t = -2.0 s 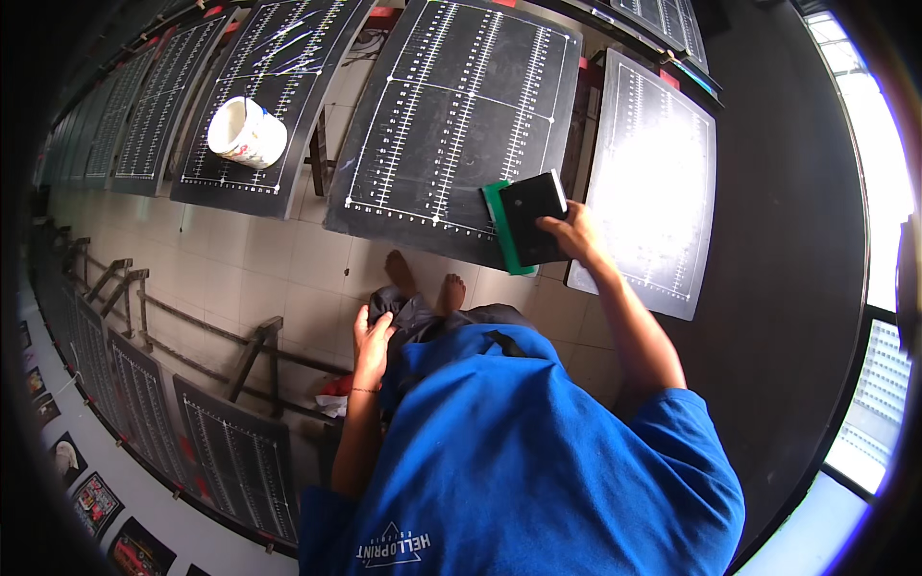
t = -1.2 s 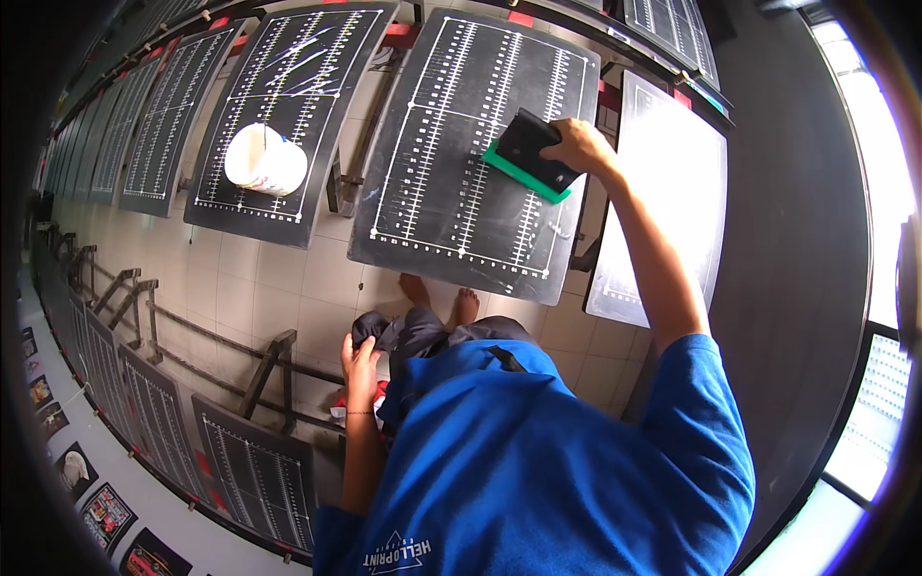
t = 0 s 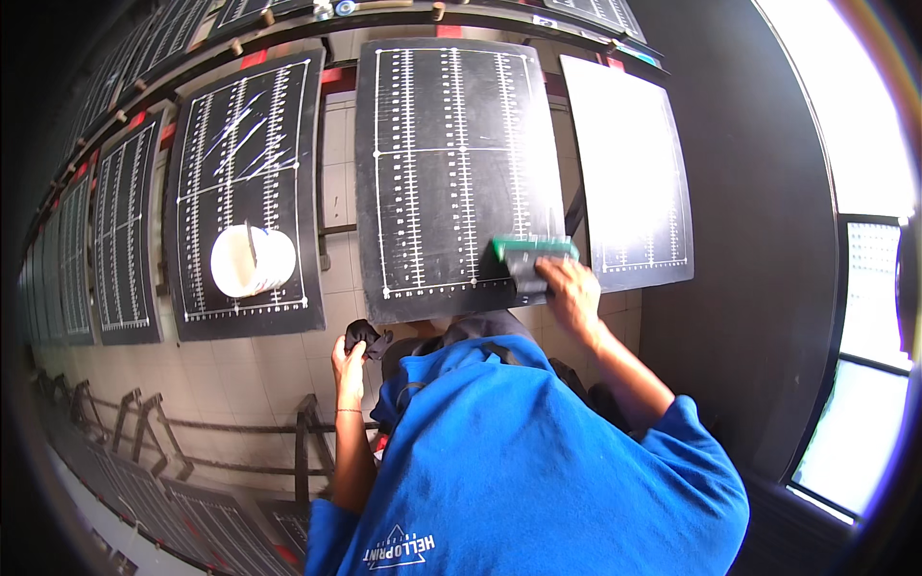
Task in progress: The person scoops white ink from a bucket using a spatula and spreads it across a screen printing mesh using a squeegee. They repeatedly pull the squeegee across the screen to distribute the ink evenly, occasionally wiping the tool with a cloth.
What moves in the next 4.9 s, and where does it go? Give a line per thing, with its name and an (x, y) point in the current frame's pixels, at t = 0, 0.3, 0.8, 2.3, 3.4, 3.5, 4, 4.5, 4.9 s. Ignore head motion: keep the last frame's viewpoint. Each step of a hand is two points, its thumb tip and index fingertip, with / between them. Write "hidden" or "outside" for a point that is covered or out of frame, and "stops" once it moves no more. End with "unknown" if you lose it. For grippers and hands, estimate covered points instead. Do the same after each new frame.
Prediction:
black squeegee with green blade: (532, 265) (532, 327) (483, 114) (520, 54) (693, 214) (697, 243) (687, 287) (641, 356) (646, 366)
dark cloth: (364, 338) (371, 336) (346, 367) (462, 391) (546, 51) (532, 51) (518, 69) (552, 173) (571, 306)
left hand: (361, 342)/(355, 332) (370, 336)/(368, 332) (343, 369)/(339, 363) (460, 406)/(446, 397) (546, 49)/(550, 46) (540, 51)/(534, 49) (534, 91)/(534, 91) (553, 179)/(560, 182) (565, 295)/(576, 299)
right hand: (552, 283)/(541, 264) (552, 348)/(544, 326) (512, 118)/(498, 105) (539, 60)/(532, 55) (698, 233)/(696, 220) (702, 262)/(700, 249) (687, 303)/(692, 292) (637, 375)/(645, 364) (640, 385)/(649, 373)

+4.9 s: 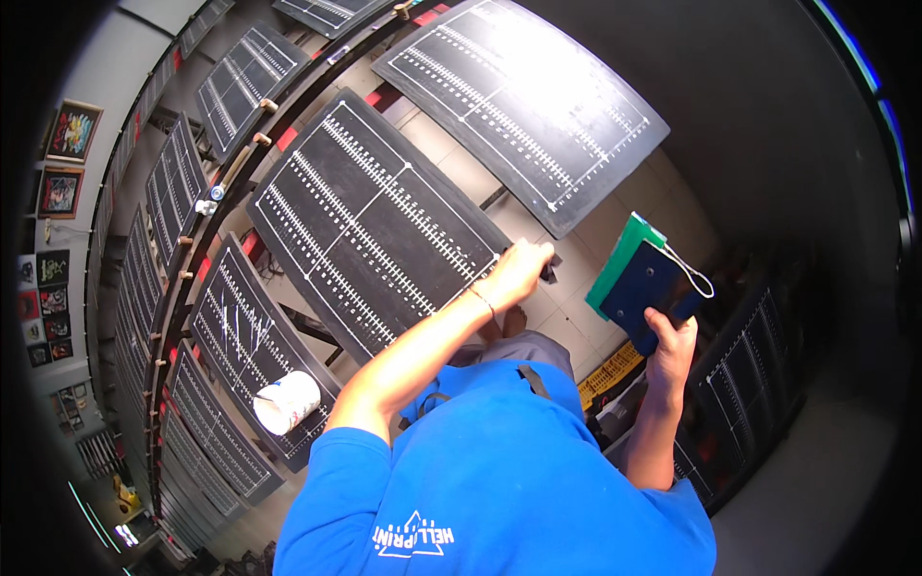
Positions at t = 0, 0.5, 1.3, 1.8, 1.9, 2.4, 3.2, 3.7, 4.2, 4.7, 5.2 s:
black squeegee with green blade: (645, 285) (652, 322) (507, 433) (417, 350) (381, 373) (362, 358) (287, 472) (299, 432) (283, 444) stops
dark cloth: (546, 265) (516, 238) (444, 330) (379, 436) (363, 436) (292, 466) (236, 467) stops
long metal spatula: (265, 399) (265, 399) (265, 399) (265, 399) (265, 399) (265, 399) (265, 399) (265, 399) (285, 390) (308, 349) (285, 367)
left hand: (530, 261)/(543, 256) (529, 272)/(535, 266) (450, 367)/(447, 360) (358, 450)/(357, 441) (346, 456)/(343, 450) (281, 477)/(283, 476) (264, 476)/(252, 480) (260, 475)/(247, 469) (299, 433)/(283, 416) (322, 405)/(286, 368) (326, 401)/(288, 365)
right hand: (649, 312)/(656, 289) (648, 338)/(651, 325) (540, 416)/(549, 404) (454, 346)/(456, 329) (423, 362)/(415, 348) (393, 343)/(402, 322) (310, 460)/(312, 451) (320, 428)/(325, 426) (267, 379)/(278, 360) (298, 335)/(311, 335) (282, 357)/(290, 350)

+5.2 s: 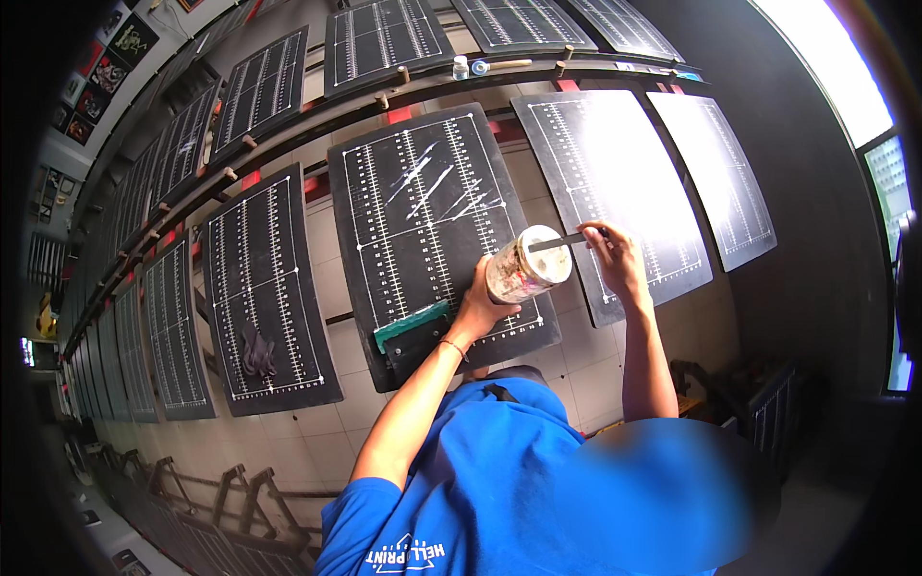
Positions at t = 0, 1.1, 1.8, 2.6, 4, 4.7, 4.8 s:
white ink bucket: (527, 265) (327, 303) (292, 311) (293, 307) (314, 303) (321, 327) (323, 330)
long metal spatula: (559, 242) (451, 225) (465, 284) (493, 284) (501, 235) (499, 284) (505, 291)
left hand: (520, 311)/(492, 254) (364, 338)/(320, 309) (331, 348)/(305, 312) (332, 342)/(303, 305) (349, 338)/(315, 303) (362, 364)/(315, 336) (363, 366)/(315, 339)
right hand: (587, 228)/(581, 230) (500, 203)/(498, 220) (518, 305)/(510, 290) (536, 328)/(529, 309) (546, 253)/(545, 259) (534, 336)/(523, 313) (538, 336)/(526, 313)

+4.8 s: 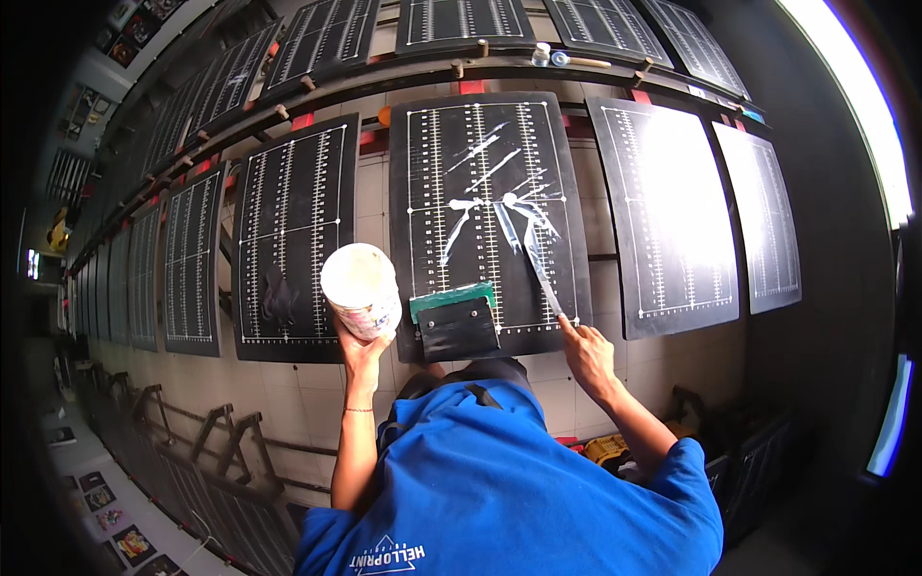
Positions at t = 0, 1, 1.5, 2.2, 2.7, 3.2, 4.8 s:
white ink bucket: (360, 291) (207, 306) (189, 292) (198, 245) (171, 273) (173, 286) (169, 288)
long metal spatula: (546, 285) (228, 290) (226, 251) (305, 192) (317, 184) (322, 223) hidden
left hand: (391, 334)/(345, 297) (245, 323)/(211, 296) (222, 308)/(198, 286) (228, 270)/(212, 251) (198, 286)/(184, 284) (203, 294)/(190, 294) unknown
right hand: (568, 336)/(562, 311) (226, 276)/(236, 272) (236, 231)/(238, 234) (334, 194)/(334, 198) (338, 213)/(336, 199) (351, 292)/(344, 270) (331, 332)/(346, 322)

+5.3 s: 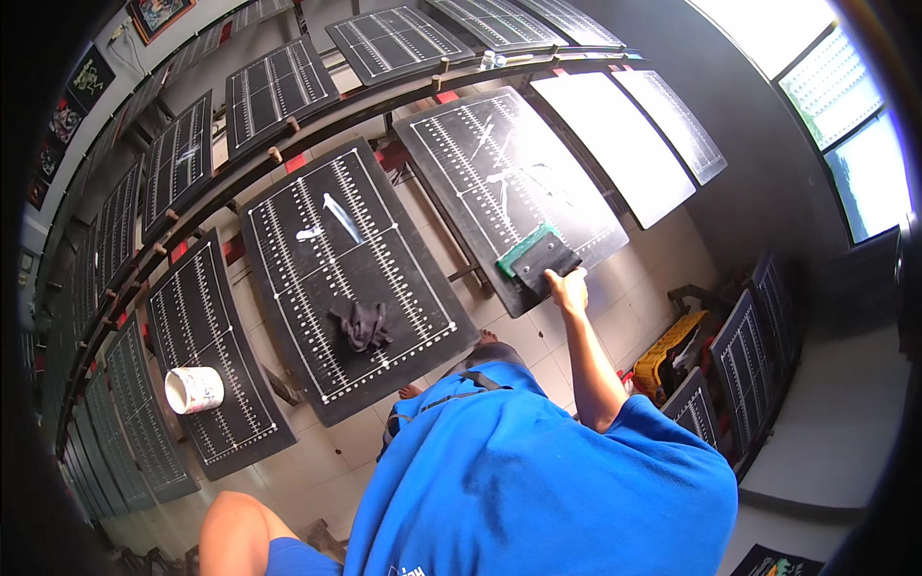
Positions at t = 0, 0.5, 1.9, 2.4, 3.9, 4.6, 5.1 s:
black squeegee with green blade: (539, 261) (553, 185) (499, 203) (476, 173) (497, 132) (504, 131) (517, 133)
right hand: (550, 273)/(579, 272) (556, 193)/(554, 192) (516, 210)/(501, 201) (491, 174)/(475, 170) (517, 141)/(505, 132) (528, 135)/(510, 129) (540, 134)/(524, 127)

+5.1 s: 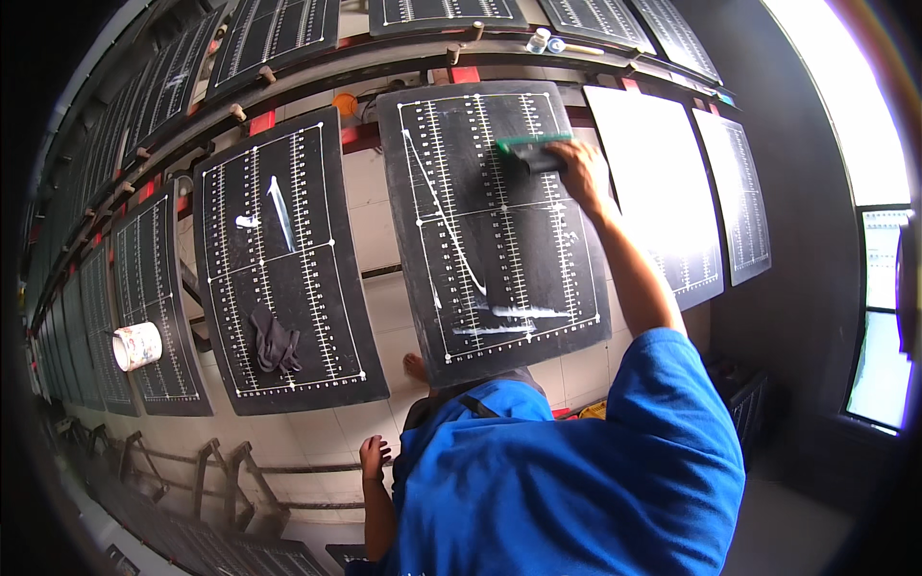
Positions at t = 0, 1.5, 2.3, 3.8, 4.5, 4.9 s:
black squeegee with green blade: (534, 154) (478, 296) (456, 277) (462, 257) (405, 108) (413, 124)
left hand: (376, 435)/(381, 435) (347, 420)/(352, 420) (369, 438)/(375, 438) (402, 447)/(406, 445) (401, 465)/(406, 463) (406, 454)/(411, 451)
right hand: (565, 163)/(548, 148) (501, 324)/(496, 301) (488, 290)/(463, 271) (492, 268)/(470, 247) (430, 115)/(423, 112) (446, 120)/(434, 117)

